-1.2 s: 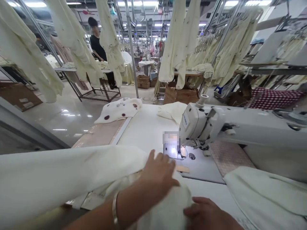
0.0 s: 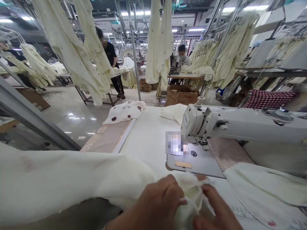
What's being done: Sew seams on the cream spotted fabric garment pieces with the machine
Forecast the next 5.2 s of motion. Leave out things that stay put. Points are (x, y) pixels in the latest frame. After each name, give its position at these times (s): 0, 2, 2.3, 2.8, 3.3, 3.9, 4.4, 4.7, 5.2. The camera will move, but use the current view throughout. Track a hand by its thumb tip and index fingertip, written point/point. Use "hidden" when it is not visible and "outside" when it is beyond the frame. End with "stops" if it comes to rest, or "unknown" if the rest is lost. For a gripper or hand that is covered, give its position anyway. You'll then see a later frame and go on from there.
cream spotted garment: (106, 179) (110, 167) (109, 162) (109, 163) (114, 169) (115, 166) (115, 167) (118, 162) (122, 161)
left hand: (179, 193)/(180, 202) (175, 148)/(174, 145) (172, 156)/(170, 150) (170, 200)/(169, 201) (176, 187)/(179, 181) (176, 146)/(176, 147) (188, 183)/(185, 168) (186, 168)/(184, 157) (185, 162)/(184, 158)

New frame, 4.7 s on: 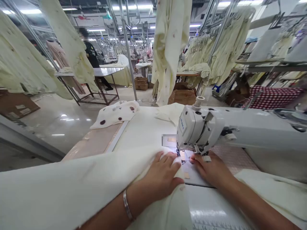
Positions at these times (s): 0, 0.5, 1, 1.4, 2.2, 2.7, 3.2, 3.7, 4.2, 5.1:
cream spotted garment: (101, 179) (107, 176) (108, 174) (110, 168) (108, 165) (107, 151) (107, 160) (105, 160) (105, 164) (109, 159)
left hand: (183, 180)/(180, 167) (181, 173)/(180, 168) (181, 173)/(180, 173) (179, 163)/(178, 164) (171, 154)/(174, 154) (171, 136)/(173, 135) (168, 170)/(170, 172) (171, 177)/(171, 174) (173, 175)/(171, 172) (177, 164)/(176, 166)
right hand: (195, 159)/(191, 160) (194, 158)/(190, 156) (192, 213)/(184, 208) (189, 193)/(182, 193) (183, 184)/(187, 179) (190, 164)/(185, 162) (181, 185)/(174, 176) (182, 175)/(178, 175) (179, 177)/(180, 183) (184, 170)/(184, 175)

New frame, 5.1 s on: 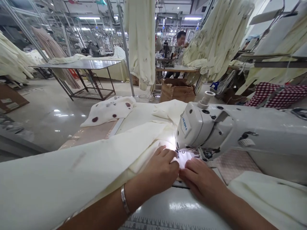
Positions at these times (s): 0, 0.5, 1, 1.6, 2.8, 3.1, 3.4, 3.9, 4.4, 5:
cream spotted garment: (101, 163) (101, 161) (101, 162) (102, 161) (139, 157) (118, 193) (91, 214) outside outside (103, 181)
left hand: (177, 168)/(176, 169) (179, 168)/(177, 170) (177, 168)/(175, 172) (176, 156)/(173, 159) (171, 157)/(173, 156) (175, 218)/(176, 208) outside outside outside (175, 184)/(170, 154)
right hand: (184, 174)/(184, 179) (186, 174)/(184, 179) (195, 158)/(190, 164) (192, 159)/(190, 160) (184, 176)/(181, 174) (194, 181)/(182, 177) (188, 182)/(177, 190) (193, 186)/(178, 192) (188, 184)/(181, 193) (192, 184)/(185, 178)

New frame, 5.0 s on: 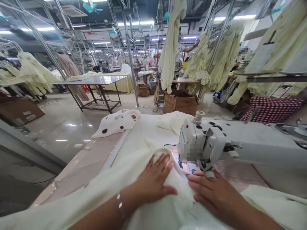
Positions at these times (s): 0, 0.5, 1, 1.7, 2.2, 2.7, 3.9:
cream spotted garment: (113, 188) (112, 173) (115, 163) (115, 169) stops
left hand: (178, 194)/(173, 165) (179, 177)/(177, 163) (179, 171)/(177, 149) (180, 182)/(180, 185) (178, 177)/(179, 168) (179, 177)/(179, 175) (181, 172)/(178, 174)
right hand: (195, 196)/(188, 189) (196, 186)/(193, 175) unknown

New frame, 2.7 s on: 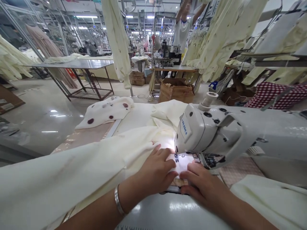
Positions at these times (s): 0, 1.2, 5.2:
cream spotted garment: (101, 166) (101, 165) (115, 229)
left hand: (175, 172)/(175, 170) (177, 165)/(174, 168) outside/(176, 193)
right hand: (181, 187)/(182, 180) (192, 167)/(189, 163) unknown

